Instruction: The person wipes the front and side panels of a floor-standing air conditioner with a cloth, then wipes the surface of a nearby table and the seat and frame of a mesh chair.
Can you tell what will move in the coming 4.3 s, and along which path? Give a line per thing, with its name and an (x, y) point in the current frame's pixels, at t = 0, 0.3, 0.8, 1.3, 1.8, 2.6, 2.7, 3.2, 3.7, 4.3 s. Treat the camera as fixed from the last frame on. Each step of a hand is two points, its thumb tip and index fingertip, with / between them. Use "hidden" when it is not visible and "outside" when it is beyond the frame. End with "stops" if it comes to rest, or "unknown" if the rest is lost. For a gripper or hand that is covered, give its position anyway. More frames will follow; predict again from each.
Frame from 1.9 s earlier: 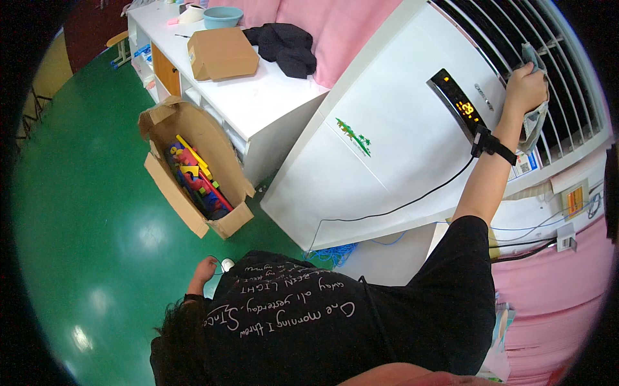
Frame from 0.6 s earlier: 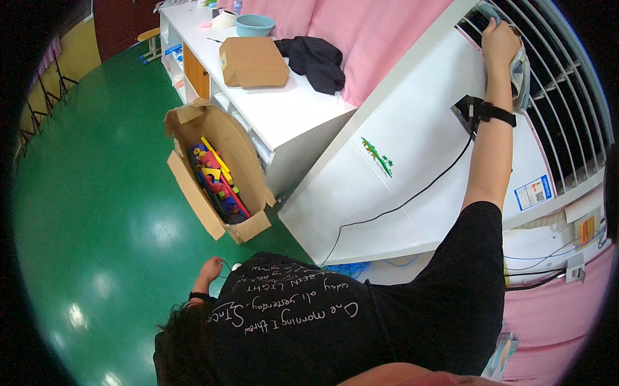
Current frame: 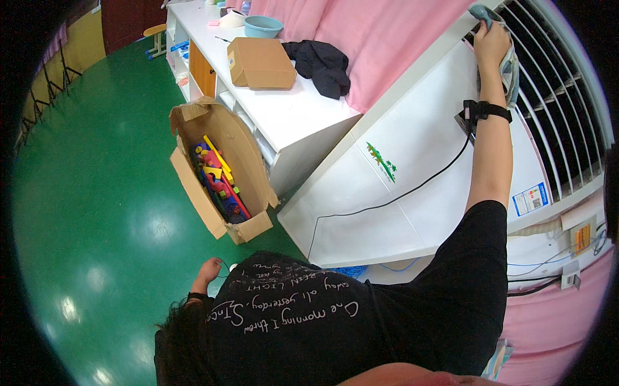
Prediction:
gray-blue patterned cloth: (505, 54) (499, 47) (496, 33) (504, 54) (530, 96) (563, 165) (564, 172) (574, 198) (580, 178) (561, 109)
left hand: (218, 265)/(220, 262) (218, 264)/(219, 261) (213, 271)/(216, 268) (216, 270)/(217, 267) (217, 267)/(220, 265) (227, 265)/(223, 263) (228, 264)/(224, 262) (234, 264)/(229, 262) (232, 268)/(227, 266) (227, 269)/(224, 271)
right hand: (481, 21)/(488, 25) (521, 25)/(524, 32) (490, 8)/(496, 16) (504, 25)/(511, 30) (536, 67)/(540, 72) (575, 148)/(577, 152) (578, 156)/(580, 161) (598, 190)/(595, 198) (594, 157)/(595, 165) (571, 84)/(574, 91)

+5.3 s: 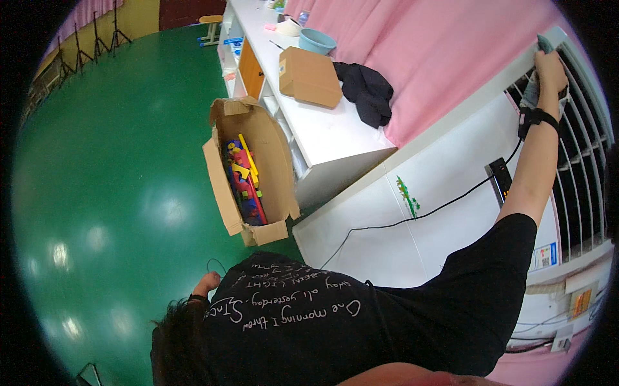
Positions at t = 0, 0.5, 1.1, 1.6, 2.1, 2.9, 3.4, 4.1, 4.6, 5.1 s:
gray-blue patterned cloth: (542, 73) (538, 76) (556, 71) (548, 68) (561, 97) (592, 187) (599, 223) hidden hidden hidden
left hand: (220, 278)/(219, 278) (225, 281)/(222, 281) (226, 277)/(224, 278) (229, 283)/(226, 284) (234, 280)/(230, 282) (237, 274)/(233, 275) (240, 272)/(236, 272) (242, 270)/(239, 271) (239, 272)/(236, 273) (235, 271)/(233, 272)
right hand: (541, 52)/(550, 54) (542, 54)/(549, 54) (561, 52)/(565, 52) (549, 46)/(559, 45) (564, 70)/(573, 71) unknown

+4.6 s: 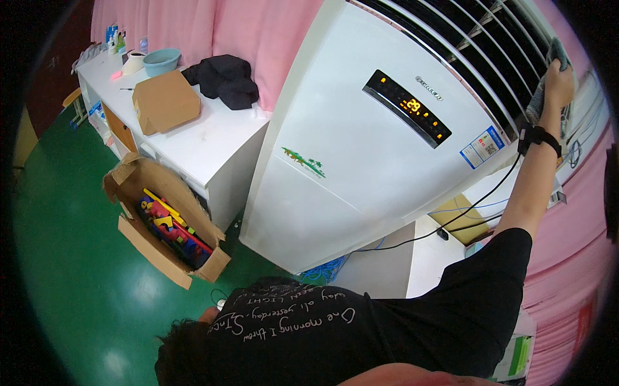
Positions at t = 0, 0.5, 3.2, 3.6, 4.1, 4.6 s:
gray-blue patterned cloth: (552, 82) (533, 48) hidden (473, 172) (425, 207) (399, 226)
left hand: (220, 313)/(219, 315) (217, 314)/(216, 316) (190, 303)/(188, 300) (216, 297)/(213, 296) (252, 297)/(247, 296) (269, 289)/(265, 289)
right hand: (556, 59)/(563, 62) (533, 22)/(541, 25) unknown

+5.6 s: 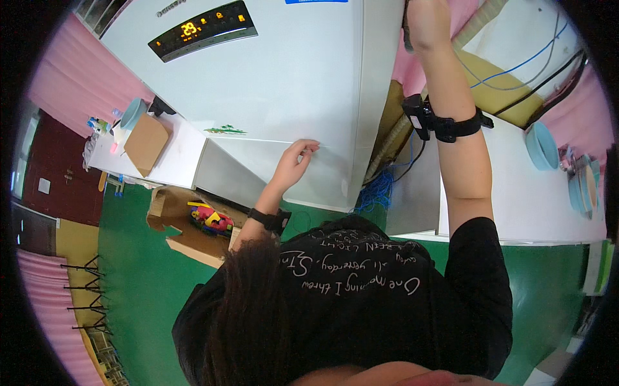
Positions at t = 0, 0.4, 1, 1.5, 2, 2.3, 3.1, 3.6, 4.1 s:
gray-blue patterned cloth: (407, 35) (419, 28) (377, 159) (366, 180) (379, 149) (388, 120) (184, 190) (190, 200) (188, 219)
left hand: (311, 151)/(318, 145) (310, 152)/(317, 145) (311, 161)/(319, 153) (293, 210)/(298, 204) (310, 210)/(315, 205) (287, 213)/(293, 207) (179, 208)/(187, 200) (185, 212)/(190, 201) (178, 211)/(177, 200)
right hand: outside (389, 51)/(415, 21) (373, 154)/(371, 153) (369, 162)/(358, 163) (388, 136)/(376, 131) (392, 116)/(387, 100) (189, 172)/(182, 172) (186, 189)/(183, 176) (205, 216)/(190, 224)

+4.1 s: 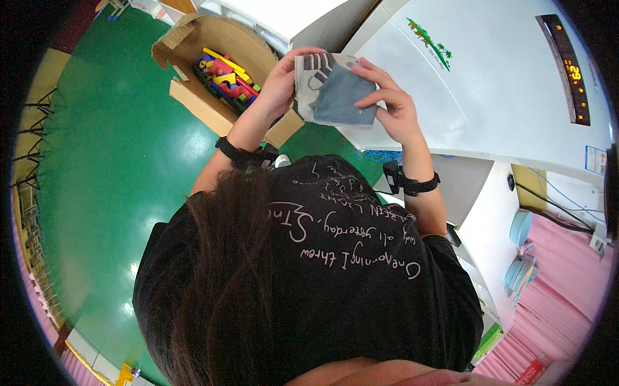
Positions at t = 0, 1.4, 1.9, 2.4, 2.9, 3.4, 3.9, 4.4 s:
gray-blue patterned cloth: (336, 90) outside outside (350, 36) outside hidden outside outside
left hand: (312, 65)/(321, 52) outside outside (349, 43)/(352, 37) (380, 1)/outside unknown
right hand: (379, 110)/(358, 105) (469, 93)/(470, 87) (468, 83)/(466, 79) (465, 78)/(462, 75) (462, 81)/(459, 77) (458, 78)/(457, 75) (456, 105)/(454, 101) (453, 110)/(451, 107)

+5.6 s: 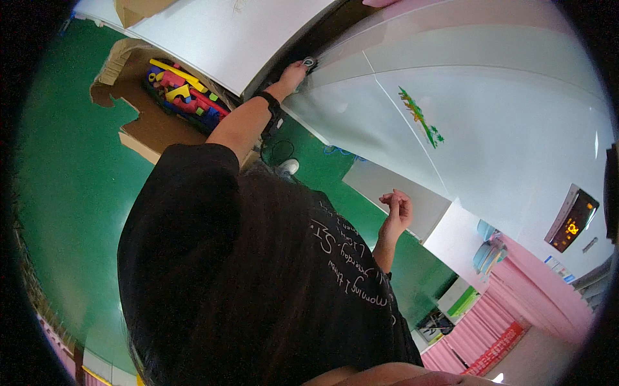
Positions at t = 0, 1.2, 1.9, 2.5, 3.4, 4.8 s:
gray-blue patterned cloth: (308, 67) (374, 171) (431, 230) (432, 240) (444, 244) (454, 260)
left hand: (306, 67)/(309, 64) (368, 154)/(373, 156) (425, 231)/(430, 226) (423, 245)/(429, 247) (434, 248)/(443, 248) (445, 264)/(455, 265)
right hand: (396, 196)/(395, 192) (394, 260)/(395, 257) (381, 284)/(382, 282) (395, 290)/(395, 288) (404, 304)/(404, 302) (441, 288)/(442, 287)

